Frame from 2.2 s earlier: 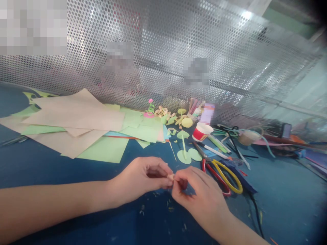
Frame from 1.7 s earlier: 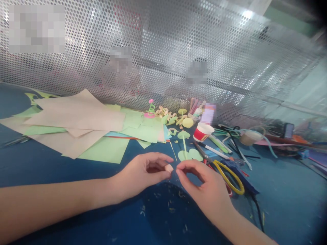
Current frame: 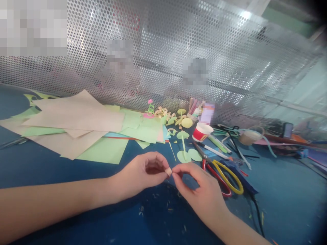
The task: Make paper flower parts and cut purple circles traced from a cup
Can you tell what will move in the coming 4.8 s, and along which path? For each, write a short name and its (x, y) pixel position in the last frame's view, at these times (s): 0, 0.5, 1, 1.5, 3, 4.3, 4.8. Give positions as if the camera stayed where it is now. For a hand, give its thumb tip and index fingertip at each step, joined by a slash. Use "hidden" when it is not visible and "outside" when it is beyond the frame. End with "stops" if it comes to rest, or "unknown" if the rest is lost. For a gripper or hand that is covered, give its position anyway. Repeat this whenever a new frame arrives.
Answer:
small peach paper star: (169, 171) (170, 177) (173, 181) (170, 170) (171, 183) (170, 175) (171, 182)
left hand: (169, 175)/(168, 170) (171, 183)/(171, 179) (174, 189)/(172, 181) (169, 173)/(173, 170) (171, 186)/(174, 183) (170, 179)/(172, 173) (171, 185)/(174, 181)
right hand: (178, 174)/(174, 173) (179, 180)/(176, 183) (181, 183)/(179, 188) (178, 174)/(175, 169) (180, 182)/(178, 189) (178, 176)/(175, 178) (179, 181)/(176, 186)

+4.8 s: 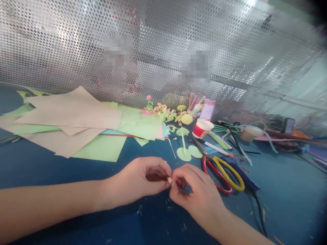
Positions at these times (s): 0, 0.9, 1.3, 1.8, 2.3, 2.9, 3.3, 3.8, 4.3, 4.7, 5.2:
small peach paper star: (170, 180) (169, 172) (168, 169) (171, 175) (168, 172) (170, 175) (168, 168) (169, 170) (167, 168) (178, 157) (191, 140)
left hand: (170, 184)/(173, 180) (170, 178)/(170, 169) (169, 173)/(172, 168) (171, 180)/(177, 175) (167, 174)/(172, 171) (171, 179)/(173, 176) (168, 172)/(169, 167) (169, 176)/(172, 167) (170, 173)/(170, 169) (164, 158)/(169, 164) (158, 162)/(171, 154)
right hand: (178, 180)/(175, 185) (176, 176)/(174, 180) (178, 174)/(174, 174) (177, 178)/(176, 180) (176, 174)/(174, 175) (178, 177)/(176, 184) (178, 170)/(173, 169) (175, 173)/(173, 174) (172, 177)/(168, 171) (179, 160)/(175, 154) (194, 142)/(190, 141)

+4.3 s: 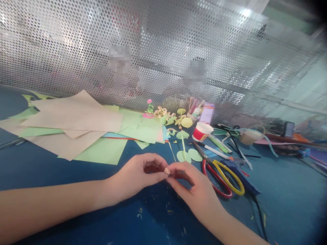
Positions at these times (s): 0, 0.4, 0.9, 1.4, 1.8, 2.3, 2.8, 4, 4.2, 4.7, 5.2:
small peach paper star: (167, 171) (177, 160) (190, 143) hidden hidden hidden hidden hidden hidden hidden hidden
peach paper sheet: (80, 118) (80, 118) (80, 118) (80, 118) (80, 118) (80, 118) (80, 118) (82, 122) (84, 122) (84, 121) (110, 130)
left hand: (169, 175)/(169, 172) (164, 161)/(169, 167) (158, 165)/(170, 157) (159, 160)/(160, 166) (153, 160)/(157, 164) (151, 165)/(152, 166) (150, 145)/(149, 154) (71, 124)/(77, 121) (68, 116)/(74, 120) (80, 122)/(85, 124) (105, 140)/(109, 145)
right hand: (171, 179)/(167, 174) (178, 163)/(174, 158) (193, 145)/(189, 144) (192, 139)/(189, 139) (181, 146)/(179, 145) (174, 148)/(174, 147) (161, 180)/(157, 176) (154, 177)/(164, 186) (154, 175)/(164, 185) (154, 176)/(164, 186) (141, 174)/(133, 147)

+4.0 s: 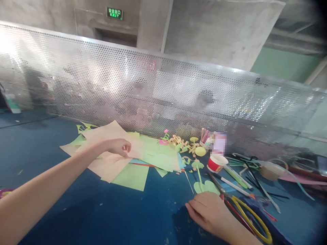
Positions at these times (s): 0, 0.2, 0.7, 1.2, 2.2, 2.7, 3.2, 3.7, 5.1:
peach paper sheet: (118, 148) (118, 148) (118, 147) (139, 157) (165, 178) stops
left hand: (127, 157)/(128, 154) (126, 151)/(127, 153) (130, 155)/(132, 155) (153, 173)/(155, 176) (147, 184)/(147, 185) (146, 184)/(146, 182) (184, 232)/(191, 204) (186, 228)/(190, 203) (179, 233)/(173, 194)
right hand: (188, 205)/(195, 213) (189, 204)/(195, 213) (188, 204)/(195, 214) (182, 201)/(177, 181) (195, 206)/(195, 207) (192, 201)/(195, 206) (193, 201)/(195, 206) (200, 204)/(189, 199) (199, 216)/(187, 205)

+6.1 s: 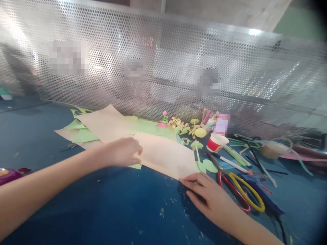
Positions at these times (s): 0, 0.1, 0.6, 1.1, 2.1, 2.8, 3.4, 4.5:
peach paper sheet: (162, 157) (160, 157) (159, 158) (156, 157) (158, 158) (162, 160) (160, 158) (159, 131)
left hand: (142, 161)/(140, 158) (134, 155)/(132, 156) (131, 167)/(130, 168) (122, 166)/(122, 166) (117, 167)/(118, 162) (116, 165)/(124, 164) (140, 172)/(134, 167) (139, 115)/(149, 121)
right hand: (190, 192)/(179, 182) (189, 191)/(178, 182) (160, 188)/(149, 178) (145, 180)/(135, 172) (146, 181)/(140, 173) (210, 187)/(200, 184) (154, 180)/(143, 174) (195, 148)/(188, 144)

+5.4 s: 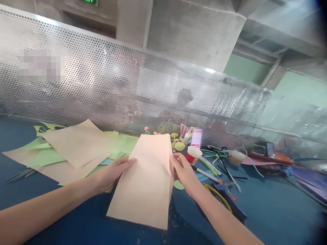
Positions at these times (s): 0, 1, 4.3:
peach paper sheet: (146, 177) (144, 165) (115, 118)
scissors with red and yellow handles: (211, 191) (211, 191) (160, 180)
left hand: (137, 159)/(141, 164) (132, 161)/(136, 160) (104, 126)/(107, 123)
right hand: (171, 156)/(169, 160) (166, 161)/(166, 167) (158, 170)/(152, 185)

